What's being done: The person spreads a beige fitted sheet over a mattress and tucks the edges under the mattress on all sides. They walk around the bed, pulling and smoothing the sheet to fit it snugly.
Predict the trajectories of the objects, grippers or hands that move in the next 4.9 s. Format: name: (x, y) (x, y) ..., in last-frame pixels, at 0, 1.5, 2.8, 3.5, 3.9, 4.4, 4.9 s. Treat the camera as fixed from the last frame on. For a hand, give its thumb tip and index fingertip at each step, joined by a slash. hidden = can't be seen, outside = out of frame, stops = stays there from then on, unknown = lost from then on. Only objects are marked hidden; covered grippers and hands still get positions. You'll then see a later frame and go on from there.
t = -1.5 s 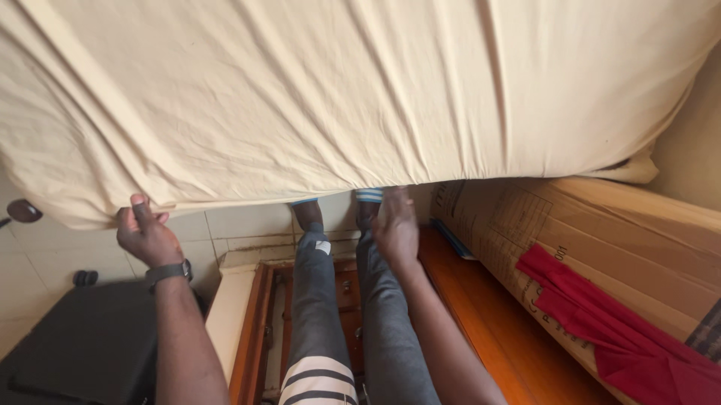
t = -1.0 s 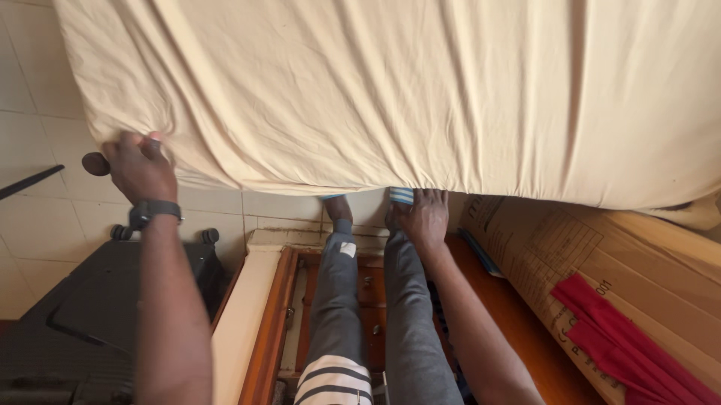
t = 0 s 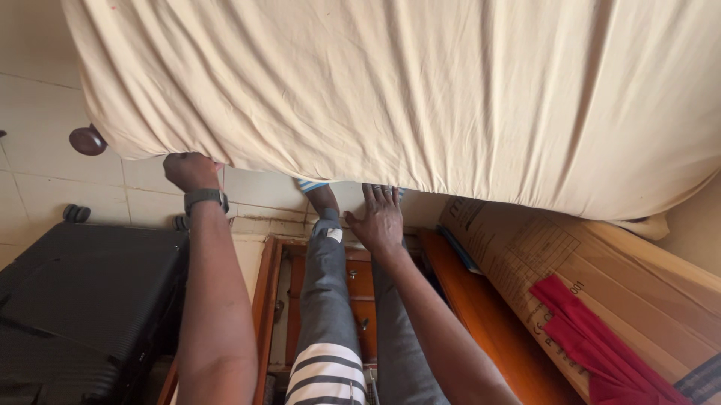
beige fitted sheet: (406, 96) (377, 92) (353, 64) (314, 62) (331, 33) (376, 37) (384, 45)
left hand: (198, 155)/(201, 154) (96, 91)/(103, 97) (96, 89)/(96, 92) (120, 122)/(139, 116) (115, 67)/(139, 79) (142, 67)/(157, 64) (133, 73)/(158, 70)
right hand: (348, 214)/(371, 182) (275, 191)/(287, 160) (233, 193)/(242, 157) (204, 196)/(201, 157) (229, 178)/(245, 165) (234, 193)/(253, 162) (252, 174)/(279, 149)

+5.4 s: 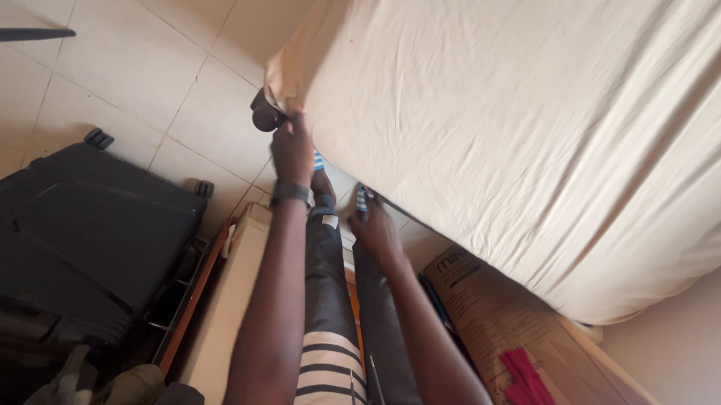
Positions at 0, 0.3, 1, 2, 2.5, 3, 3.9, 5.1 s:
beige fitted sheet: (518, 135) (546, 111) (573, 56) (574, 46) (548, 81) (557, 97) (585, 78) (622, 4)
left hand: (304, 109)/(301, 106) (351, 109)/(314, 76) (335, 92)/(302, 71) (350, 101)/(327, 68) (338, 119)/(305, 102) (337, 119)/(337, 119) (338, 87)/(319, 52) outside
right hand: (352, 214)/(365, 190) (350, 141)/(336, 106) (287, 81)/(312, 42) outside outside/(339, 7) (352, 137)/(374, 133) outside outside

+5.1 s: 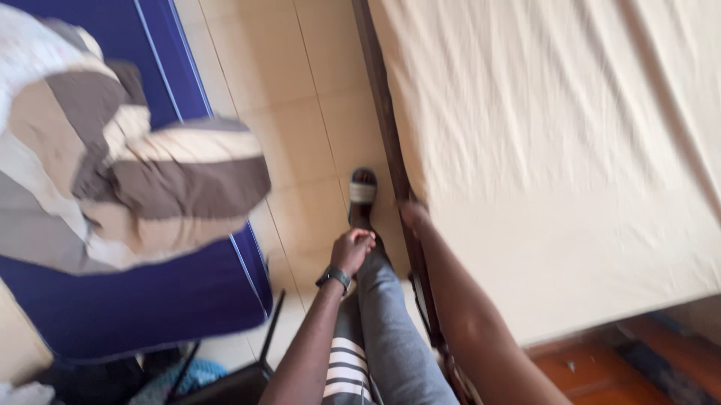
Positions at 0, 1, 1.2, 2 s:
beige fitted sheet: (563, 163) outside outside outside
left hand: (370, 234)/(370, 236) outside outside outside
right hand: (394, 202)/(410, 187) outside outside outside

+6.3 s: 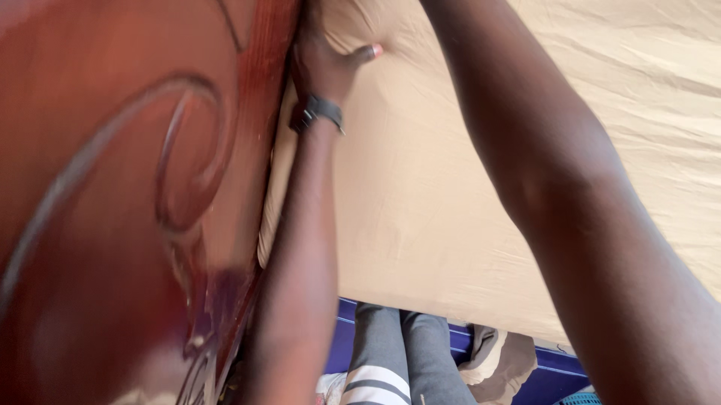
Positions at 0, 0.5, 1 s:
beige fitted sheet: (451, 180) (536, 167) (532, 199)
left hand: (379, 44)/outside (359, 102)/(297, 65) (342, 127)/(287, 86)

